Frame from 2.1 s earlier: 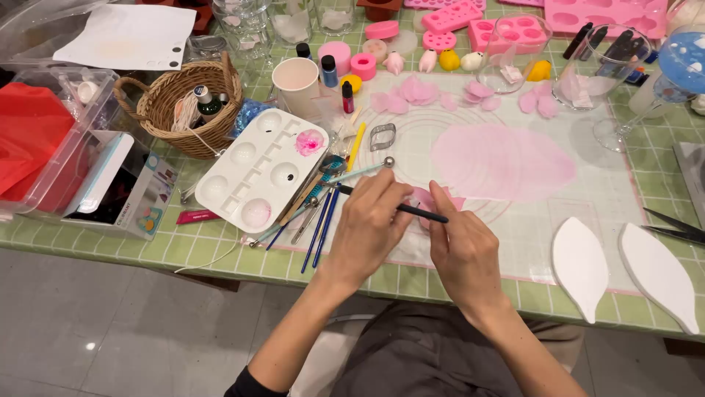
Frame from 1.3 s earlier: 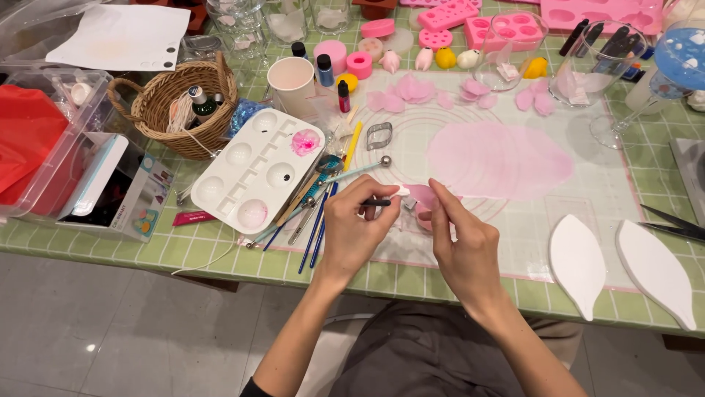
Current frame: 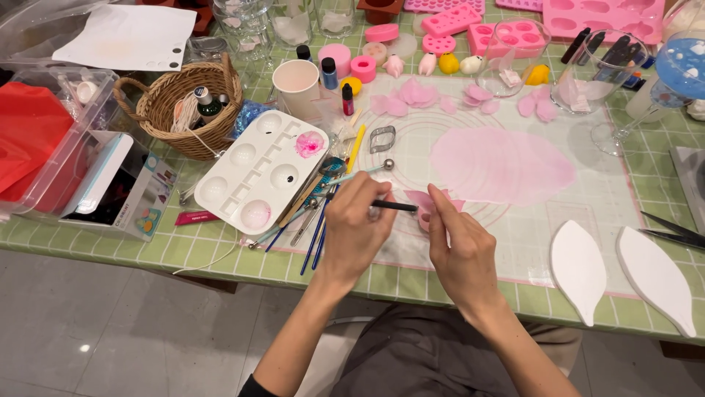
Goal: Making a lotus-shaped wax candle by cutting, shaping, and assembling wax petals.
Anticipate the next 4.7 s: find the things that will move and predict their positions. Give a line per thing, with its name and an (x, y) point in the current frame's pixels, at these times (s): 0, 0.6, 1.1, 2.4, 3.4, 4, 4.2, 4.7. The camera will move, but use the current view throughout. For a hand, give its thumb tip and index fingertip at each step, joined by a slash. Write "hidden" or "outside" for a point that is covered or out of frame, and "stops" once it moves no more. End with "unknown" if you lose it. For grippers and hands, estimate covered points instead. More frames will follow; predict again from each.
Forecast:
black-handled sculpting tool: (377, 203) (388, 217) (378, 211) (395, 215) (370, 109) (355, 114) (354, 112) (383, 191)
pink wax petal: hidden hidden hidden (444, 177) (495, 154) (418, 125) (415, 131) (415, 131)
left hand: (390, 197)/(386, 188) (409, 217)/(407, 205) (396, 210)/(392, 201) (430, 214)/(410, 205) (355, 91)/(372, 104) (337, 93)/(355, 108) (341, 91)/(355, 101) (373, 216)/(390, 196)
right hand: (433, 214)/(433, 184) (433, 211)/(433, 182) (434, 210)/(434, 183) (458, 186)/(451, 167) (509, 161)/(504, 159) (430, 121)/(431, 120) (441, 113)/(445, 110) (482, 174)/(478, 170)

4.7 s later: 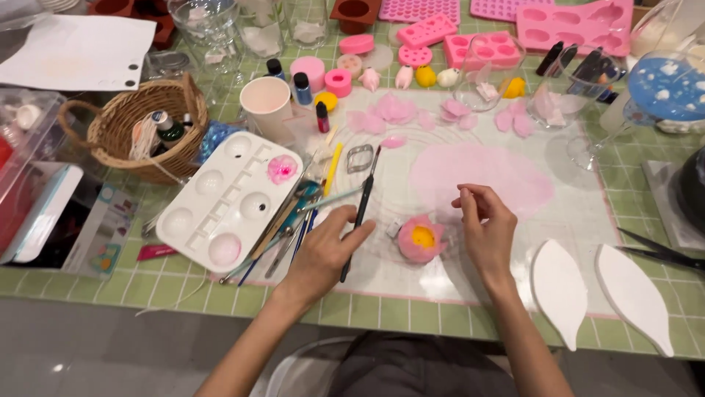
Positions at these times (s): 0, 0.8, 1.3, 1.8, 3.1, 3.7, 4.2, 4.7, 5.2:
black-handled sculpting tool: (361, 213) (387, 231) stops
metal petal cutter: (359, 159) (359, 159) (368, 158) (457, 148) (450, 152) (448, 154) (449, 151) (450, 148) (481, 131)
left hand: (351, 243)/(368, 222) (293, 181)/(303, 167) (368, 174)/(367, 148) (451, 163)/(458, 135) (442, 163)/(446, 143) (441, 163)/(445, 146) (444, 160)/(446, 143) (445, 159)/(447, 142) (479, 138)/(479, 119)
right hand: (462, 193)/(457, 188) (484, 207)/(471, 199) (541, 211)/(518, 197) (532, 202)/(510, 192) (536, 198)/(514, 189) (524, 199)/(499, 193) (500, 198)/(471, 215) (497, 196)/(467, 217) (495, 195)/(467, 215)

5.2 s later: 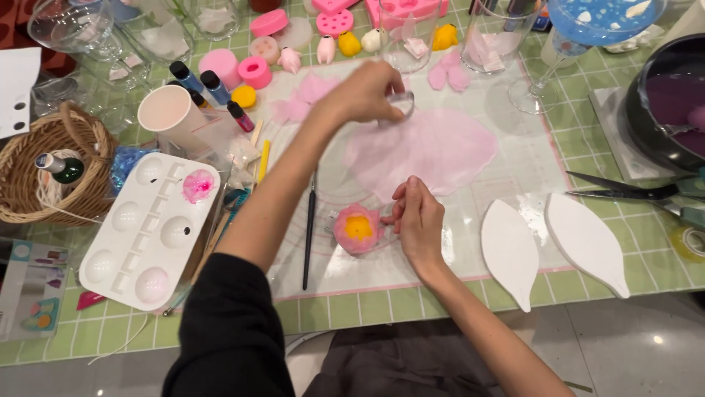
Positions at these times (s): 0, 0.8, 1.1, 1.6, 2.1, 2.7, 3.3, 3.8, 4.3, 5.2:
metal petal cutter: (399, 106) (410, 122) (410, 120) (407, 125) (411, 80) (444, 114) (443, 118) (445, 120) (476, 84) (470, 128)
left hand: (398, 114)/(396, 92) (406, 135)/(404, 114) (409, 133)/(405, 110) (402, 138)/(400, 118) (409, 90)/(402, 68) (441, 124)/(437, 107) (440, 130)/(437, 110) (444, 131)/(441, 108) (474, 97)/(472, 73) (467, 140)/(466, 118)

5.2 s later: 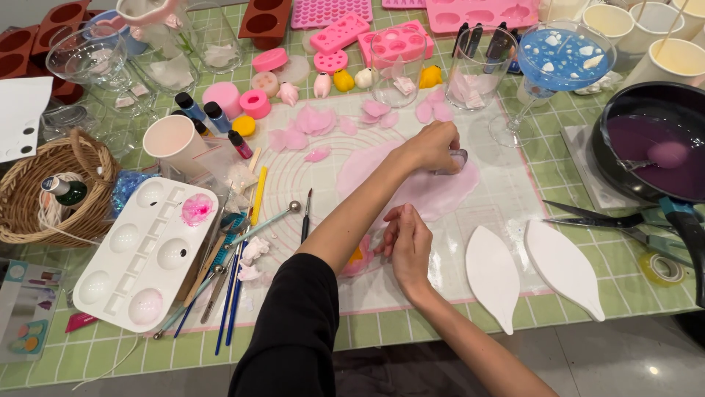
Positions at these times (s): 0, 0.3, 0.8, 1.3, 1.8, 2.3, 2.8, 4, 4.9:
metal petal cutter: (455, 160) (457, 157) (472, 125) (372, 161) (366, 178) (366, 181) (363, 180) (364, 185) (401, 175)
left hand: (453, 170)/(451, 150) (454, 169)/(453, 148) (474, 145)/(469, 118) (371, 173)/(371, 148) (362, 191)/(365, 170) (362, 194)/(364, 171) (360, 194)/(365, 173) (360, 198)/(364, 175) (397, 188)/(401, 166)
right hand: (410, 207)/(384, 223) (410, 205)/(385, 221) (407, 206)/(383, 222) (404, 208)/(382, 233) (403, 208)/(381, 232) (404, 208)/(382, 231) (404, 208)/(382, 231) (402, 217)/(380, 240) (434, 211)/(399, 227)

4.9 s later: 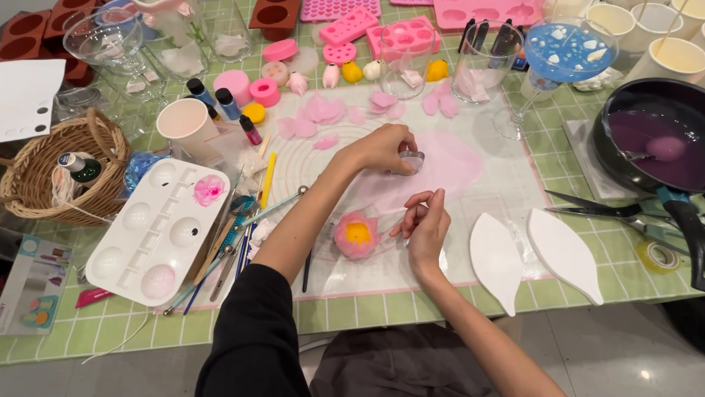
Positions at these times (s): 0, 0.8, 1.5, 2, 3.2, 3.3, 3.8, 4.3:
metal petal cutter: (411, 162) (412, 163) (395, 171) (389, 185) (388, 176) (388, 152) (426, 182) (423, 185)
left hand: (407, 174)/(410, 154) (410, 174)/(413, 154) (395, 185)/(396, 161) (387, 197)/(390, 174) (385, 193)/(386, 168) (389, 169)/(388, 143) (423, 195)/(423, 173) (422, 196)/(419, 173)
right hand: (444, 192)/(410, 209) (437, 191)/(405, 210) (462, 194)/(428, 208) (459, 195)/(426, 208) (463, 194)/(430, 215) (470, 196)/(436, 218) (490, 203)/(452, 222) (489, 202)/(453, 221)

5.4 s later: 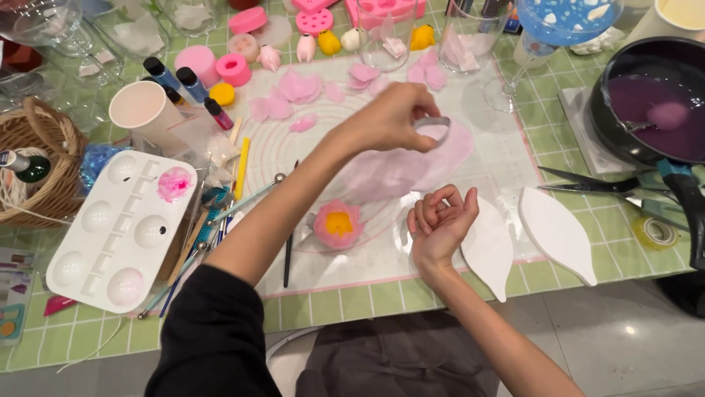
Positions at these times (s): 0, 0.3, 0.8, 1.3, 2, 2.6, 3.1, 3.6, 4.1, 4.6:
metal petal cutter: (431, 130) (447, 147) (449, 152) (448, 153) (481, 81) (252, 148) (262, 151) (249, 159) stops
left hand: (428, 142)/(430, 114) (443, 158)/(449, 135) (443, 165)/(451, 142) (444, 166)/(449, 142) (476, 102)/(479, 63) (255, 161)/(236, 141) (246, 167)/(246, 157) (299, 158)/(298, 153) (341, 120)/(349, 107) (341, 117)/(344, 100)
right hand: (476, 188)/(438, 207) (475, 188)/(438, 207) (472, 188)/(436, 207) (469, 186)/(434, 206) (467, 190)/(432, 211) (458, 190)/(427, 215) (454, 194)/(424, 218) stops

